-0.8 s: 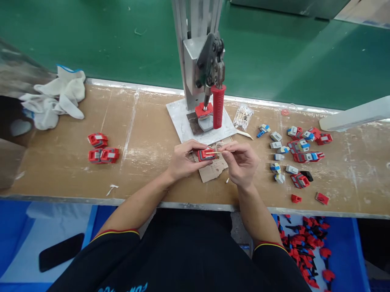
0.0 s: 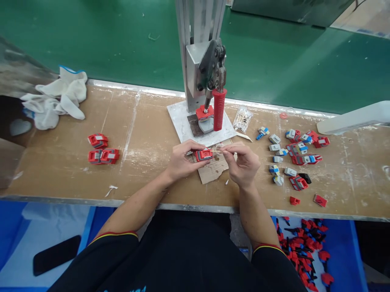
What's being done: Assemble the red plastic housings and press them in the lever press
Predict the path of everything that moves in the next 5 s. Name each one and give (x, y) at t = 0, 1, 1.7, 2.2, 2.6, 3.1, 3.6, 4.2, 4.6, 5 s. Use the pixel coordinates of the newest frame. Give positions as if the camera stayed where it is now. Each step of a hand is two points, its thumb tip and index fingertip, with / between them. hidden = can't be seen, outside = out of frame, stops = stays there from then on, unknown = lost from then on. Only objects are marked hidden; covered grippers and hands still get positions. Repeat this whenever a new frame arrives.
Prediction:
red plastic housing: (204, 155) (204, 153) (202, 153) (198, 151) (198, 151) (199, 154) (202, 155) (200, 148) (209, 161) (216, 171)
grey insert with blue and yellow markings: (264, 131) (264, 131) (264, 131) (264, 132) (279, 128) (230, 152) (220, 158) (206, 156) (210, 172) (218, 182)
left hand: (211, 160)/(206, 150) (208, 157)/(208, 151) (206, 156)/(205, 149) (206, 155)/(201, 146) (206, 157)/(201, 146) (206, 165)/(203, 146) (197, 159)/(206, 145) (203, 159)/(202, 146) (212, 180)/(209, 155) (217, 187)/(218, 165)
right hand: (226, 151)/(226, 151) (216, 155)/(218, 158) (221, 153)/(220, 153) (265, 135)/(262, 128) (270, 134)/(274, 121) (237, 159)/(240, 150) (214, 170)/(226, 157) (204, 161)/(204, 160) (235, 166)/(219, 150) (232, 160)/(214, 169)

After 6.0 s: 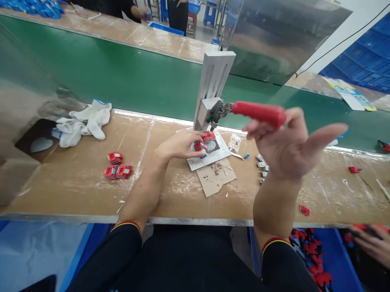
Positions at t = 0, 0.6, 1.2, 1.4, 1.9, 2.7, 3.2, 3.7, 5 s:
red plastic housing: (200, 146) (198, 145) (203, 144) (208, 142) (205, 135) stops
grey insert with blue and yellow markings: (202, 152) (201, 152) (203, 151) (207, 150) (205, 142) (210, 145) stops
red plastic housing: (124, 172) (124, 172) (124, 172) (124, 172) (124, 172) (124, 172) (124, 172) (124, 172) (139, 163)
red and grey housing assembly: (209, 140) (208, 140) (270, 148) (291, 160) (321, 185) stops
press lever with red grip: (258, 113) (240, 47) (240, 47) (240, 47) (240, 47) (266, 77) (246, 134) (234, 128) (220, 135)
left hand: (204, 156)/(198, 151) (203, 155)/(204, 148) (203, 152)/(203, 141) (202, 148)/(205, 137) (204, 144)/(202, 133) (205, 141)/(204, 133) (206, 142)/(206, 134) (206, 143)/(207, 134) (148, 169)/(142, 157)
right hand: (341, 115)/(265, 128) (211, 143)/(211, 129) (262, 148)/(258, 138) (288, 161)/(284, 152) (322, 179)/(328, 175) (251, 74)/(253, 57) (239, 139)/(243, 136) (231, 133)/(234, 130) (225, 169)/(225, 165)

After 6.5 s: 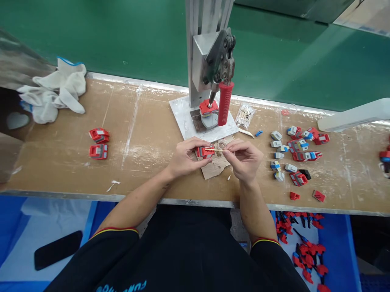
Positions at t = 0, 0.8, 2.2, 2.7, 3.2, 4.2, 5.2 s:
red plastic housing: (205, 151) (202, 147) (203, 148) (202, 147) (206, 144) (198, 147) (196, 145)
grey insert with blue and yellow markings: (276, 144) (276, 144) (276, 144) (276, 144) (276, 144) (225, 148) (260, 145)
cotton swab: (216, 150) (226, 144) (216, 152) (231, 146) stops
left hand: (213, 160)/(211, 147) (209, 154)/(207, 144) (210, 155)/(210, 147) (209, 154)/(208, 145) (204, 149)/(202, 138) (207, 156)/(204, 143) (205, 158)/(194, 143)
right hand: (223, 150)/(227, 153) (228, 145)/(228, 148) (222, 150)/(226, 154) (237, 146)/(241, 150) (289, 140)/(287, 137) (220, 158)/(223, 137) (252, 151)/(251, 142)

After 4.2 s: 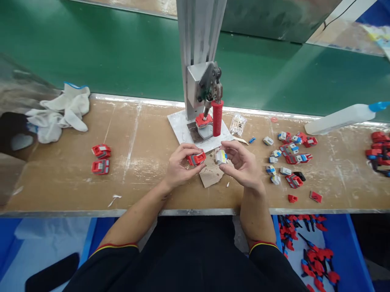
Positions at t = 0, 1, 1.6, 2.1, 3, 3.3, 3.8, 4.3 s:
red plastic housing: (196, 158) (194, 158) (193, 152) (199, 159) (199, 161) (197, 161) (194, 167) (192, 168)
grey insert with blue and yellow markings: (221, 157) (253, 152) (255, 162) stops
slim cream-handled scraping tool: (241, 140) (241, 140) (239, 139) (240, 144) (208, 162) (206, 162) (200, 169) (197, 171)
left hand: (205, 165)/(202, 153) (204, 167)/(193, 153) (193, 157)/(191, 144) (204, 170)/(199, 152) (203, 172)/(205, 153) (200, 173)/(202, 156) (188, 162)/(191, 166) (188, 162)/(185, 168)
right hand: (217, 166)/(218, 147) (247, 157)/(245, 149) (242, 143)/(238, 142) (241, 147)/(236, 146) (208, 164)/(211, 172) (206, 164)/(206, 171) (198, 171)/(199, 180) (194, 173)/(194, 178)

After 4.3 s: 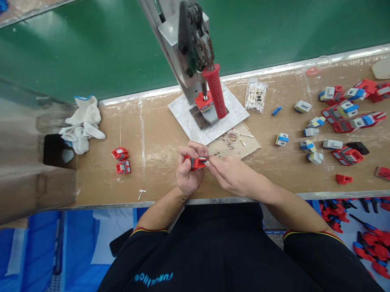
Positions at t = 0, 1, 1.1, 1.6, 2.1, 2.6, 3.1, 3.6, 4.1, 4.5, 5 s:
red plastic housing: (197, 162) (197, 162) (197, 161) (195, 160) (178, 148) (176, 149) (177, 145) (192, 140) (201, 142) (206, 148) (203, 148)
grey insert with blue and yellow markings: (282, 140) (282, 140) (282, 140) (282, 140) hidden hidden hidden (281, 139) (282, 137) (285, 142) (230, 149)
slim cream-handled scraping tool: (207, 161) (206, 163) (206, 162) (210, 163) (260, 119) (256, 114) (265, 119) (265, 125) stops
left hand: (189, 158)/(191, 161) (194, 153)/(197, 161) (194, 152)/(196, 160) (193, 149)/(193, 157) (172, 137)/(174, 144) (172, 139)/(174, 143) (167, 140)/(174, 137) (193, 150)/(187, 133) (201, 151)/(195, 134) (207, 160)/(202, 141) (208, 161)/(200, 147)
right hand: (204, 165)/(206, 168) (204, 168)/(209, 166) (204, 167)/(209, 165) (209, 166)/(214, 173) (262, 117)/(257, 127) (258, 116)/(256, 122) (264, 119)/(261, 117) (256, 138)/(257, 130) (279, 145)/(278, 137) (274, 161)/(289, 138) (222, 164)/(230, 141)

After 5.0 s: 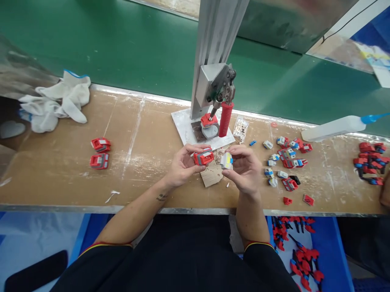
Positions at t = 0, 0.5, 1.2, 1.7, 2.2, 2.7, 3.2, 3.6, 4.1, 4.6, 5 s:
red plastic housing: (209, 120) (209, 120) (209, 120) (209, 120) (209, 120) (209, 120) (210, 119) (238, 114) (260, 117) (243, 103) (248, 105)
grey insert with blue and yellow markings: (210, 131) (210, 131) (210, 131) (210, 131) (210, 131) (210, 131) (209, 131) (225, 131) (253, 130) hidden hidden
red plastic housing: (204, 157) (205, 157) (200, 155) (199, 152) (208, 162) (206, 155) (334, 52) (266, 107) (204, 146) (200, 145) (189, 126)
grey insert with blue and yellow markings: (227, 161) (215, 160) (209, 162) (204, 163) (210, 172) (208, 166) (296, 83) (251, 135) (213, 135) (197, 135) (189, 134)
press lever with red grip: (225, 120) (225, 120) (225, 120) (225, 120) (225, 120) (225, 120) outside outside stops
left hand: (206, 168)/(201, 155) (207, 167)/(203, 163) (208, 176)/(199, 153) (207, 176)/(198, 147) (210, 183)/(210, 156) (206, 170)/(214, 153) (294, 96)/(334, 44) (257, 161)/(266, 99) (202, 156)/(208, 151) (198, 156)/(204, 149) (191, 138)/(199, 127)
right hand: (221, 171)/(228, 154) (208, 170)/(215, 158) (205, 169)/(211, 158) (213, 170)/(213, 159) (207, 180)/(207, 153) (220, 132)/(225, 114) (204, 128)/(204, 109) (226, 122)/(231, 110) (264, 126)/(250, 108) (244, 103)/(242, 98) (243, 113)/(243, 104)

